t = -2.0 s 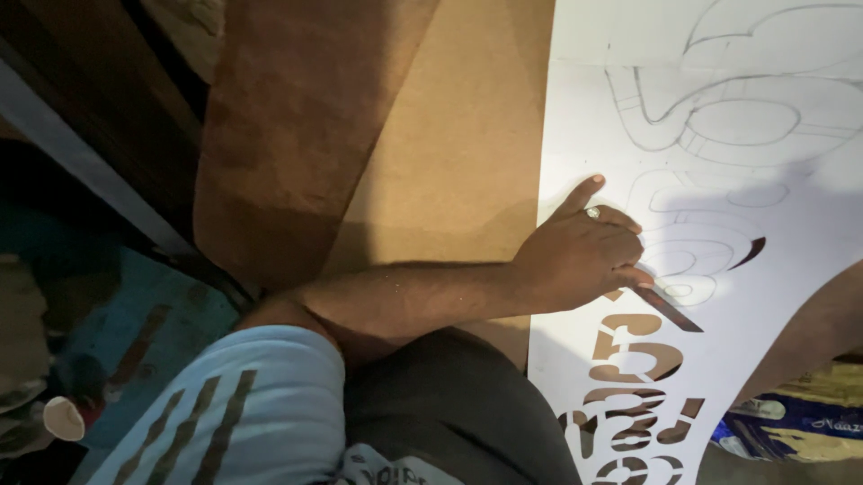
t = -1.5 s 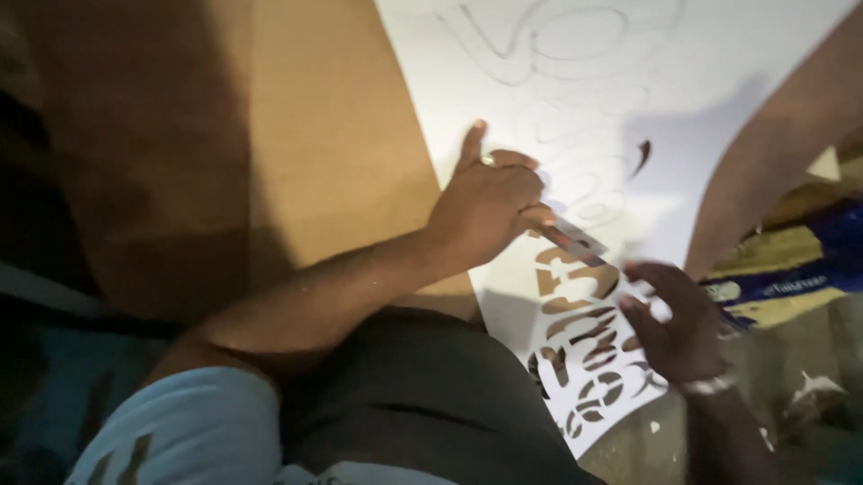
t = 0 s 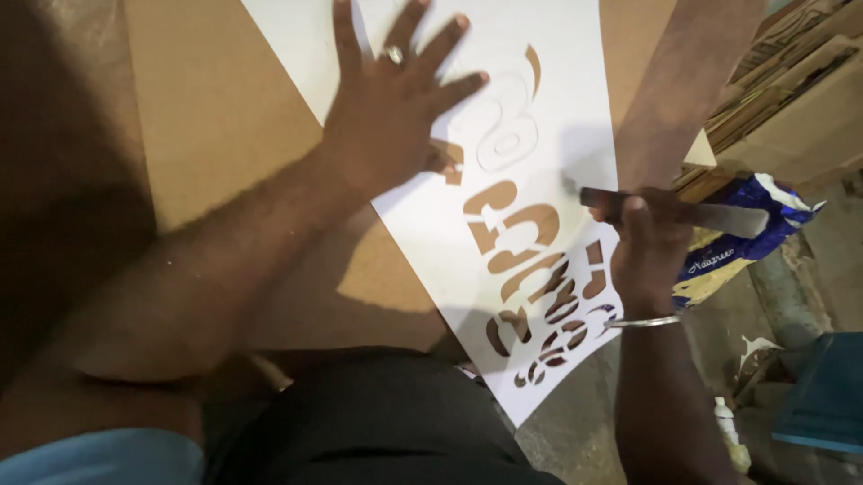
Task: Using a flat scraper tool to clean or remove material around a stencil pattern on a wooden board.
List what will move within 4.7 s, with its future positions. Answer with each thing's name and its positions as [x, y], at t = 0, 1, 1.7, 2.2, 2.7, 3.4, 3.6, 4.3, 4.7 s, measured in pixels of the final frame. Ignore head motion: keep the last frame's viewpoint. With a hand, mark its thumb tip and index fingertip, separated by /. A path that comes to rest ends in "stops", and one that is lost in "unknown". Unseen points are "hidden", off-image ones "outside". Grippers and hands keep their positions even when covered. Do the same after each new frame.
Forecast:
flat metal scraper blade: [672, 212] [616, 43] [609, 34] [587, 24] [594, 28] [613, 40] [611, 46] [605, 75] [596, 87]
left hand: [449, 175]/[483, 80] [451, 130]/[468, 80] [457, 129]/[469, 79] [457, 118]/[468, 74] [456, 114]/[465, 73] [455, 119]/[463, 76] [455, 120]/[463, 78] [451, 128]/[461, 82] [450, 127]/[460, 80]
right hand: [634, 201]/[624, 197] [538, 56]/[535, 50] [533, 54]/[528, 49] [527, 46]/[521, 56] [533, 48]/[527, 53] [532, 64]/[522, 70] [531, 66]/[524, 75] [527, 82]/[522, 87] [526, 90]/[513, 97]

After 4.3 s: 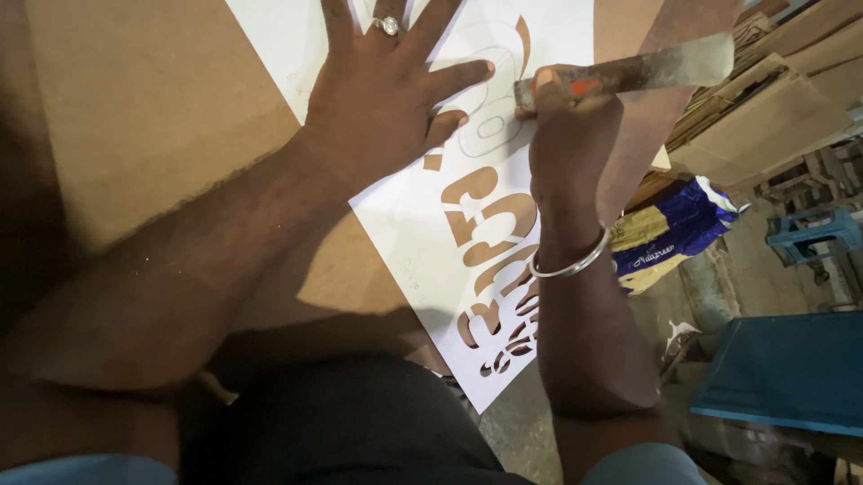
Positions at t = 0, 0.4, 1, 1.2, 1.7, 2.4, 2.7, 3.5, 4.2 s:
flat metal scraper blade: [623, 75] [614, 87] [604, 101] [600, 103] [618, 104] [611, 65] [612, 69] [604, 49] [615, 48]
left hand: [461, 119]/[477, 69] [459, 118]/[474, 67] [459, 119]/[472, 66] [458, 119]/[473, 65] [463, 140]/[488, 74] [463, 136]/[484, 74] [463, 135]/[486, 75] stops
right hand: [542, 76]/[535, 81] [540, 85]/[525, 91] [534, 92]/[518, 100] [531, 95]/[515, 104] [542, 96]/[540, 91] [529, 89]/[533, 86] [533, 89]/[536, 90] [539, 76]/[546, 83] [547, 80]/[548, 85]

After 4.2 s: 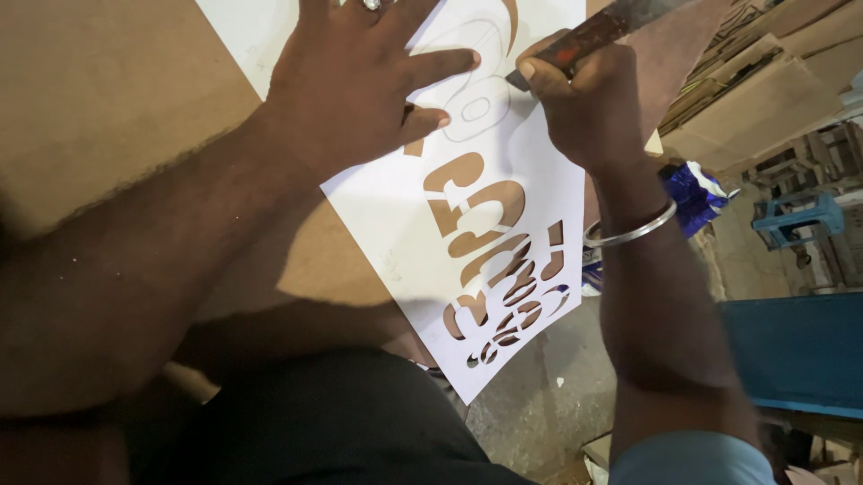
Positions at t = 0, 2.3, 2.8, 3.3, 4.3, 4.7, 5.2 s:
flat metal scraper blade: [600, 30] hidden hidden hidden [599, 138] stops
white paper stencil sheet: [472, 108] [472, 108] outside outside outside stops
left hand: [442, 120]/[463, 57] [438, 118]/[454, 26] [437, 119]/[449, 23] [456, 96]/[467, 41] [474, 91]/[497, 34] [472, 89]/[490, 36] [476, 87]/[486, 33]

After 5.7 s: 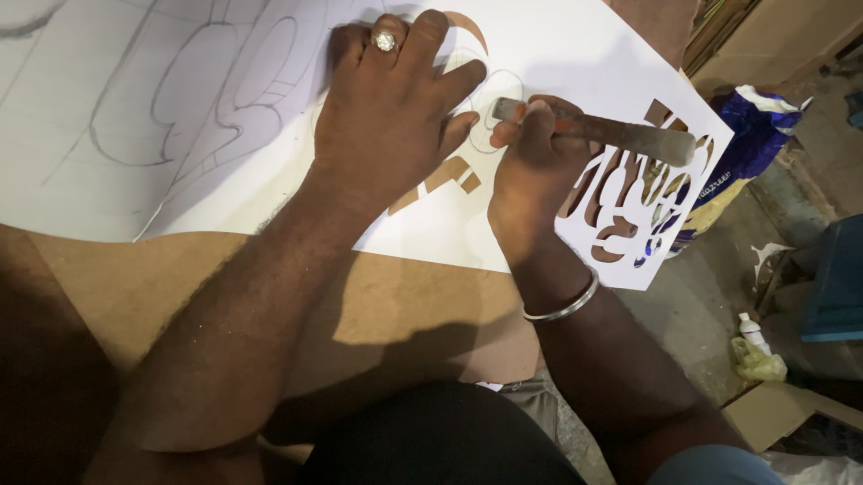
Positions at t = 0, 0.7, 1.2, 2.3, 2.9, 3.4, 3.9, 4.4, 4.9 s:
flat metal scraper blade: [593, 129] [592, 128] [588, 126] [584, 123] [581, 122] [579, 119] [578, 113] [573, 102] [582, 99]
left hand: [469, 124]/[466, 77] [467, 123]/[464, 72] [463, 122]/[464, 71] [458, 118]/[452, 71] [456, 119]/[451, 71] [450, 119]/[449, 73] [449, 118]/[443, 74] [457, 116]/[448, 72] [446, 119]/[445, 60]
right hand: [540, 107]/[523, 106] [534, 105]/[515, 101] [530, 108]/[510, 112] [517, 105]/[507, 106] [512, 110]/[505, 110] [509, 115]/[501, 115] [505, 117]/[498, 117] [504, 119]/[497, 119] [509, 112]/[502, 109]

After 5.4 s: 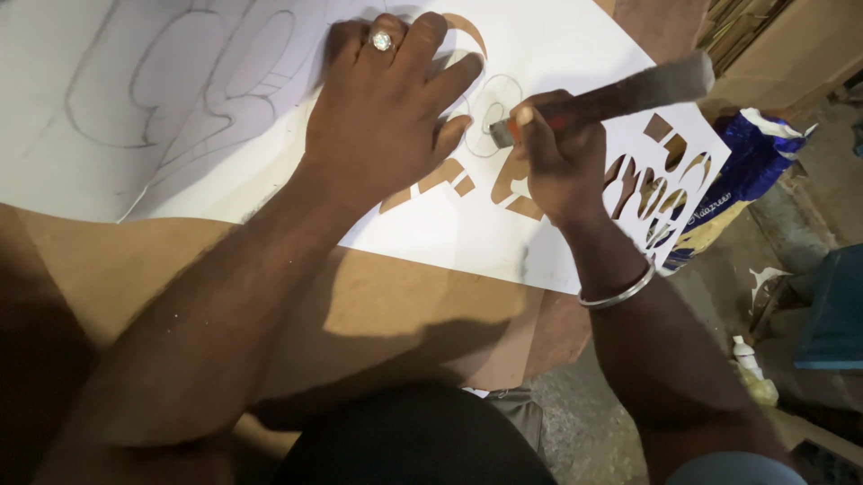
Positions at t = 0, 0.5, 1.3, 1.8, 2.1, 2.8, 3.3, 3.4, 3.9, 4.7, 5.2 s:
flat metal scraper blade: [601, 104] [596, 101] [595, 97] [587, 82] [581, 74] [606, 93] [634, 115] [614, 102] [557, 103] [613, 111] [598, 86]
small white paper cutout scrap: hidden hidden hidden hidden hidden [490, 112] [487, 100] [486, 98] [466, 110] hidden hidden
left hand: [459, 124]/[459, 64] [457, 125]/[459, 62] [464, 125]/[455, 64] [461, 122]/[451, 63] [456, 124]/[454, 68] [453, 132]/[465, 70] [464, 112]/[468, 72] [466, 101]/[471, 64] [447, 110]/[443, 80] [436, 132]/[429, 94] [423, 118]/[444, 72]
right hand: [526, 107]/[517, 114] [517, 112]/[510, 115] [513, 108]/[507, 116] [504, 105]/[503, 119] [503, 108]/[500, 119] [533, 98]/[519, 108] [579, 106]/[575, 109] [576, 99]/[573, 103] [540, 100]/[542, 97] [537, 98]/[531, 94] [522, 81]/[513, 81]

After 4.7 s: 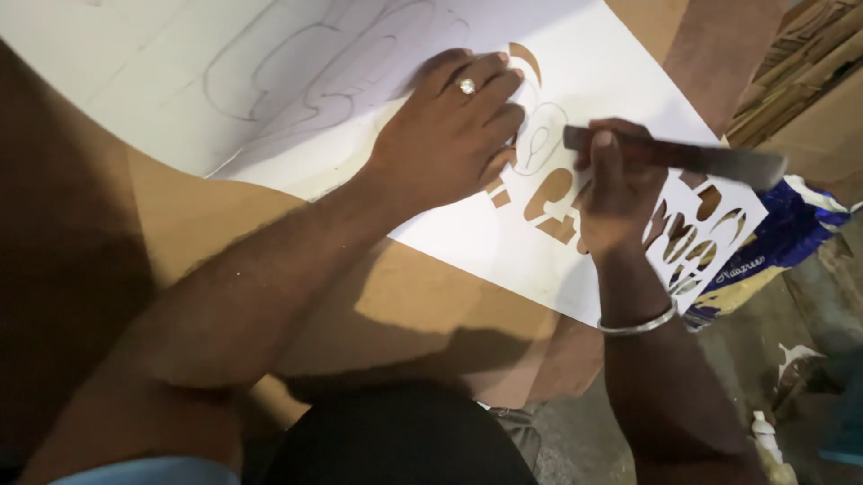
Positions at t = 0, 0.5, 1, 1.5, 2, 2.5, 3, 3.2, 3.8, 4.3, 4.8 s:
flat metal scraper blade: [674, 155] [662, 131] [663, 137] [653, 129] [635, 160] [646, 124] [631, 101] [628, 100] [625, 103] [605, 102] [610, 121]
left hand: [507, 150]/[508, 116] [499, 136]/[527, 99] [514, 161]/[533, 104] [514, 157]/[527, 105] [515, 175]/[529, 102] [513, 181]/[529, 109] [509, 192]/[525, 133] [506, 196]/[523, 134] [506, 195]/[525, 134] [502, 188]/[528, 131] [501, 169]/[519, 96]
right hand: [603, 133]/[597, 129] [591, 117]/[582, 115] [597, 116]/[586, 111] [583, 121]/[567, 123] [580, 141]/[566, 135] [574, 127]/[569, 123] [561, 120]/[560, 116] [558, 119]/[558, 116] [555, 122]/[557, 116] [553, 117]/[555, 114] [556, 113]/[560, 108]

